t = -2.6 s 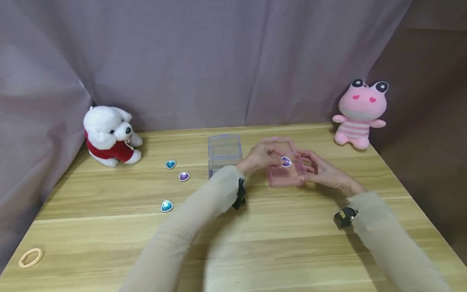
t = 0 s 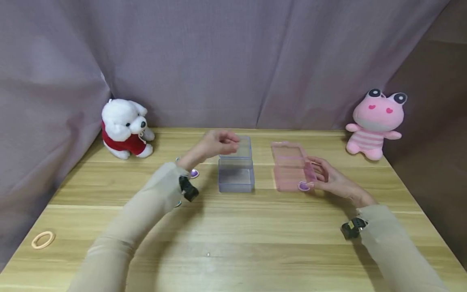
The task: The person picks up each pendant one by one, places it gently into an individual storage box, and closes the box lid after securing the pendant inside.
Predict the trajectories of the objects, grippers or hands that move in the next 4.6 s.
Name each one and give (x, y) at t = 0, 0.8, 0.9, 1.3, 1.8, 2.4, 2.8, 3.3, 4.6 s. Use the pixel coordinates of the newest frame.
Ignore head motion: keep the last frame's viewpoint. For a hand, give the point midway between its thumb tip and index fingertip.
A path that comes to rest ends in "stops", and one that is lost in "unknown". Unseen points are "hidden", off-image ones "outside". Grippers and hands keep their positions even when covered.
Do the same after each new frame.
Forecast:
purple heart pendant: (194, 174) (196, 175) (197, 175) (198, 175) (203, 153) (287, 154) (296, 162) (304, 166) (305, 170)
left hand: (248, 147) (200, 174) (201, 173) (205, 176) (212, 155) (291, 153) (301, 162) (308, 166) (310, 169)

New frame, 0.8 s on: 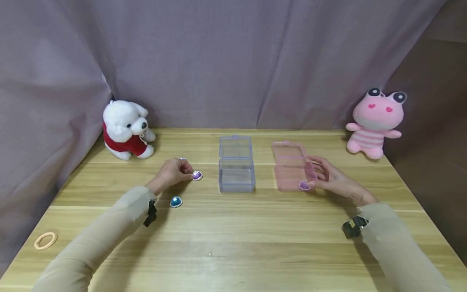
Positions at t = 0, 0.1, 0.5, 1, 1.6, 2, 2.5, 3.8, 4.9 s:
purple heart pendant: (197, 175) (197, 175) (198, 175) (204, 154) (287, 154) (296, 162) (304, 165) (305, 170) (300, 175)
left hand: (200, 174) (201, 174) (206, 176) (212, 155) (291, 153) (301, 161) (309, 166) stops

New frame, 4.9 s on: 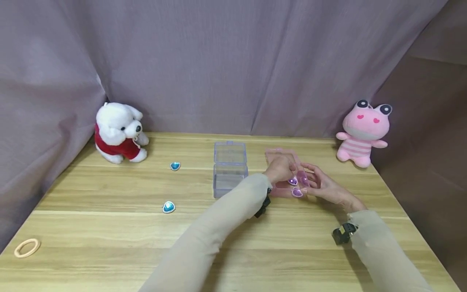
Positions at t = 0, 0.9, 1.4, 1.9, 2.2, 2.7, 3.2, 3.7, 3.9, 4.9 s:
blue heart pendant: (175, 165) (175, 165) (175, 165) (175, 164) (175, 165) (177, 165) (206, 162) (233, 174) (237, 178) (239, 190)
left hand: (302, 174) (226, 147) (181, 159) (183, 163) (184, 164) (186, 165) (212, 161) (240, 172) (243, 176) (243, 186)
right hand: (309, 177) (292, 161) (259, 173) (252, 176) stops

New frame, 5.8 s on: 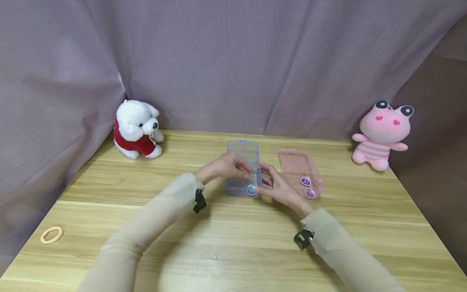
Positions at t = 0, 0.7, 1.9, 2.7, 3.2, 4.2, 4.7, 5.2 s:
blue heart pendant: hidden (183, 202) (199, 178) (245, 166) (252, 172) (254, 175) (253, 179) (251, 180)
left hand: (255, 176) (193, 194) (208, 178) (251, 166) (257, 170) (259, 174) stops

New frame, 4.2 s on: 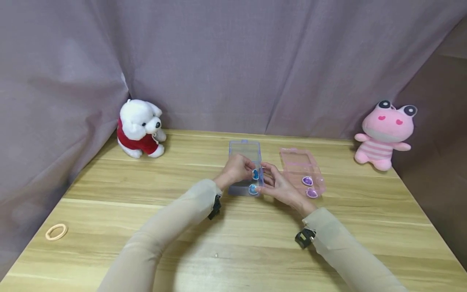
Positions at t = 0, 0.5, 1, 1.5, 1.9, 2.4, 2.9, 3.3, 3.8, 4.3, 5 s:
left hand: (261, 173) (260, 173) (260, 174) (244, 146) (239, 140) (236, 161) (232, 170) stops

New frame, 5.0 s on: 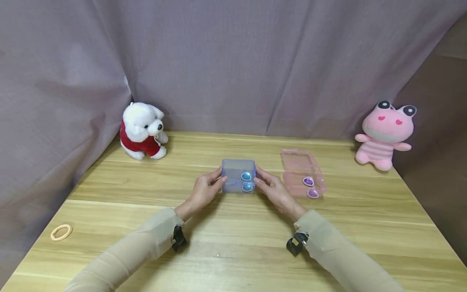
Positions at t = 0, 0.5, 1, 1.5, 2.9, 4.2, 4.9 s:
left hand: (232, 172) (232, 172) (244, 153) (283, 152) (297, 151) (291, 173) (291, 175)
right hand: (262, 172) (262, 172) (293, 157) (331, 173) (322, 177) stops

